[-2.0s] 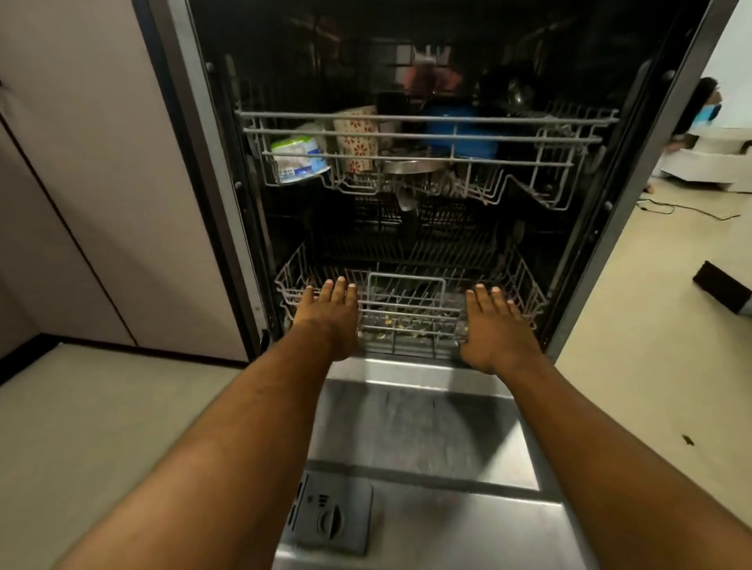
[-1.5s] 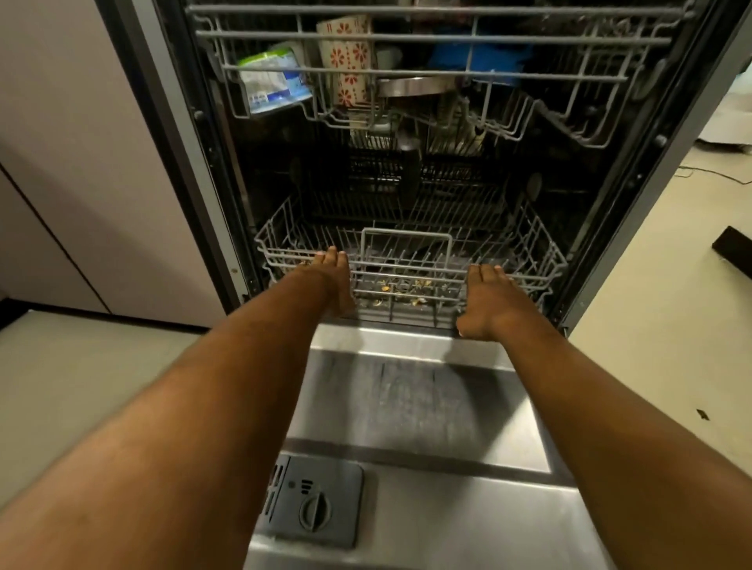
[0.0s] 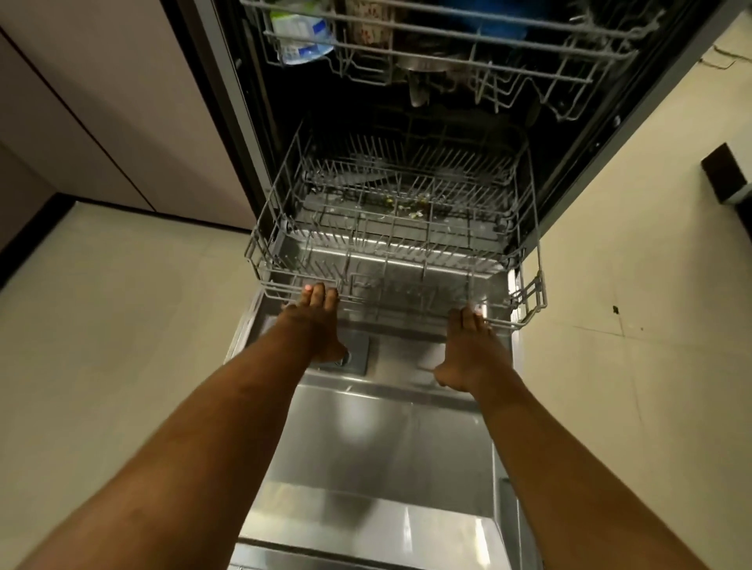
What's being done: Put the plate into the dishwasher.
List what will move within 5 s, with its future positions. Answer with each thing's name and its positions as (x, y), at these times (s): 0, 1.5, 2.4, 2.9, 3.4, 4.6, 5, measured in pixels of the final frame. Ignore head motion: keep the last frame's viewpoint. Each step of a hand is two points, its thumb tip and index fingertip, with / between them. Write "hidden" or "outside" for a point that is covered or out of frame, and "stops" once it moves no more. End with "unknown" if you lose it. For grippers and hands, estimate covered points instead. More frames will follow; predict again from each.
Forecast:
lower dishwasher wire rack: (402, 223) (386, 323) (394, 289) (394, 289) (394, 289) (394, 289) hidden
left hand: (339, 349)/(332, 283) (294, 562)/(290, 461) outside/(214, 420) unknown
right hand: (436, 367)/(457, 300) outside/(452, 486) outside/(467, 452) unknown

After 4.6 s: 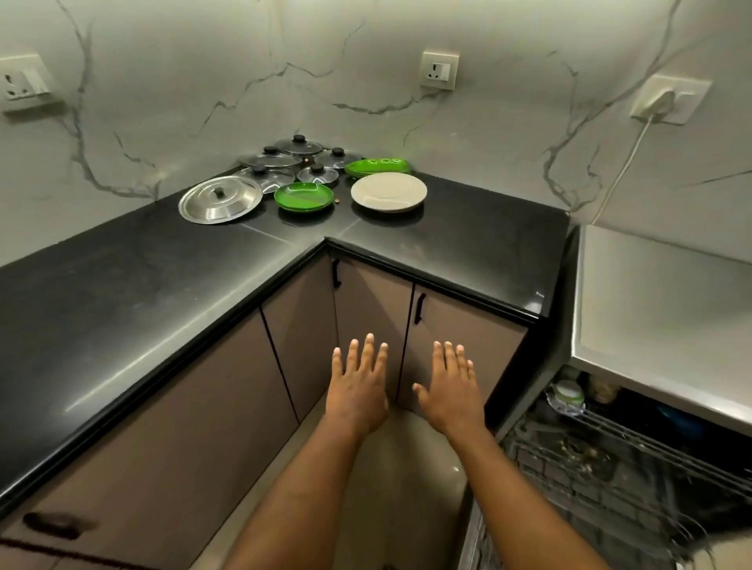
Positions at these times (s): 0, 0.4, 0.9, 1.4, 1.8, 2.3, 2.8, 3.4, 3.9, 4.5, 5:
round green plate: (304, 196) (304, 196) (304, 196) (304, 196) (304, 196) (304, 195) (304, 191) (315, 183) (324, 210) (360, 252) (370, 336)
left hand: (382, 383)/(381, 335) (369, 323)/(364, 285) (329, 268)/(324, 237) (296, 248)/(288, 218) (288, 245)/(275, 209) (287, 245)/(275, 221) (288, 245)/(274, 221) (289, 241)/(275, 217) (293, 234)/(278, 212) (319, 284)/(302, 254) (320, 375)/(301, 334)
right hand: (417, 377)/(444, 335) (389, 312)/(407, 277) (351, 260)/(365, 230) (314, 236)/(324, 210) (303, 215)/(307, 193) (309, 212)/(307, 213) (313, 198)/(307, 199) (331, 212)/(320, 200) (332, 230)/(329, 229) (371, 282)/(366, 280) (383, 378)/(375, 373)

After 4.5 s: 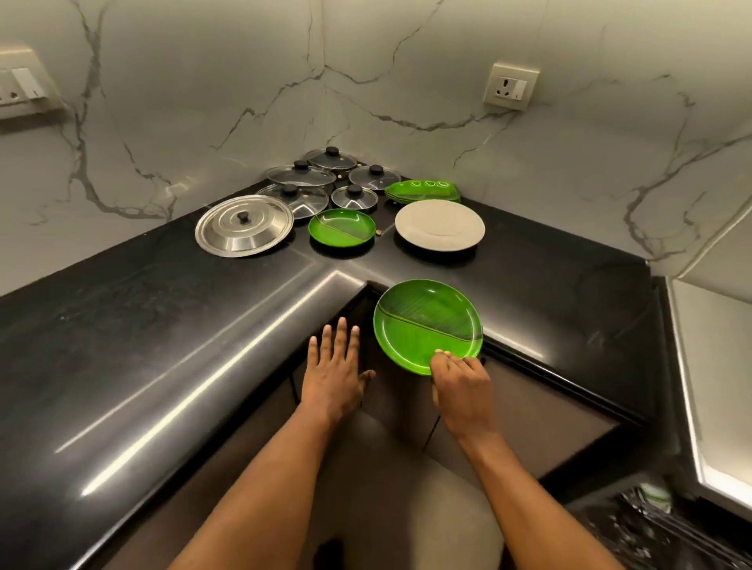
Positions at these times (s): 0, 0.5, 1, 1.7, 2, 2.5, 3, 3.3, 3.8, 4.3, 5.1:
round green plate: (428, 326) (454, 470) outside outside outside outside outside outside outside outside outside
left hand: (373, 366)/(352, 324) (386, 525)/(360, 458) outside outside outside outside outside outside outside outside outside
right hand: (447, 376)/(439, 369) (480, 545)/(469, 537) outside outside outside outside outside outside outside outside outside

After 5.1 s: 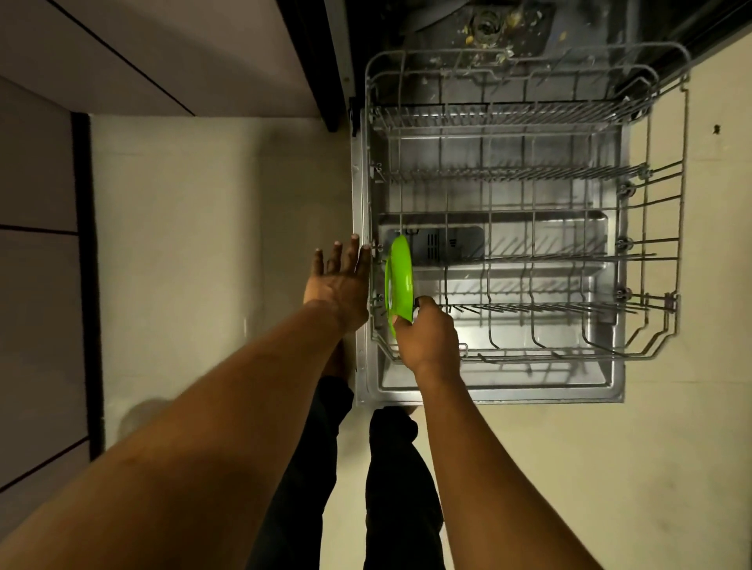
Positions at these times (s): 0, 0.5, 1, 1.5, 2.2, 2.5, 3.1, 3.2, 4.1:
round green plate: (399, 286) (388, 309) stops
left hand: (355, 299)/(365, 241) (333, 394)/(318, 304) unknown
right hand: (397, 313)/(411, 308) (406, 385)/(437, 322) unknown

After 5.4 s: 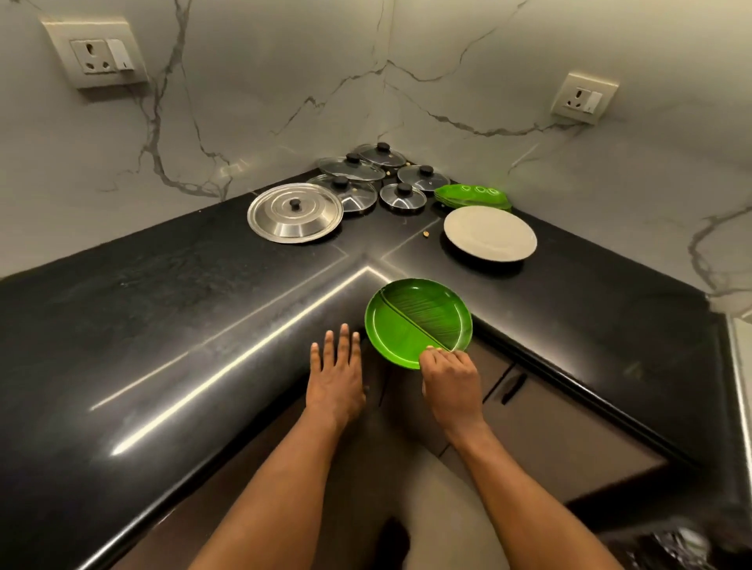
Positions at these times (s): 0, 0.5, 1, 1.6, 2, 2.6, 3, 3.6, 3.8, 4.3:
round green plate: (418, 323) (443, 422) outside outside outside outside outside outside outside outside
left hand: (367, 380)/(351, 329) (360, 494)/(360, 424) outside outside outside outside outside outside outside outside
right hand: (434, 366)/(426, 368) (462, 500)/(452, 495) outside outside outside outside outside outside outside outside

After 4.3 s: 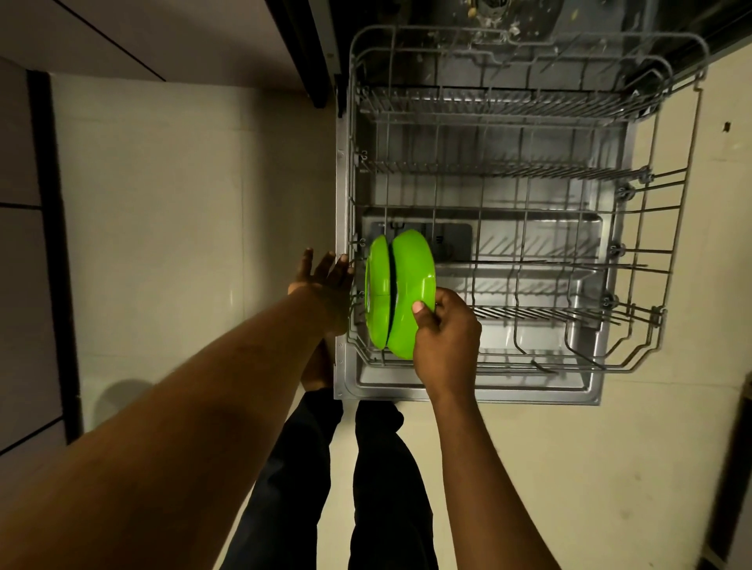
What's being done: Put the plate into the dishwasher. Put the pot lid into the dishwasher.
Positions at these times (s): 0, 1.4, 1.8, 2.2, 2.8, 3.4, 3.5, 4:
left hand: (343, 316)/(350, 264) (335, 334)/(331, 271) (249, 478)/(226, 369) unknown
right hand: (418, 301)/(418, 298) (426, 323)/(440, 301) (385, 440)/(405, 357) unknown

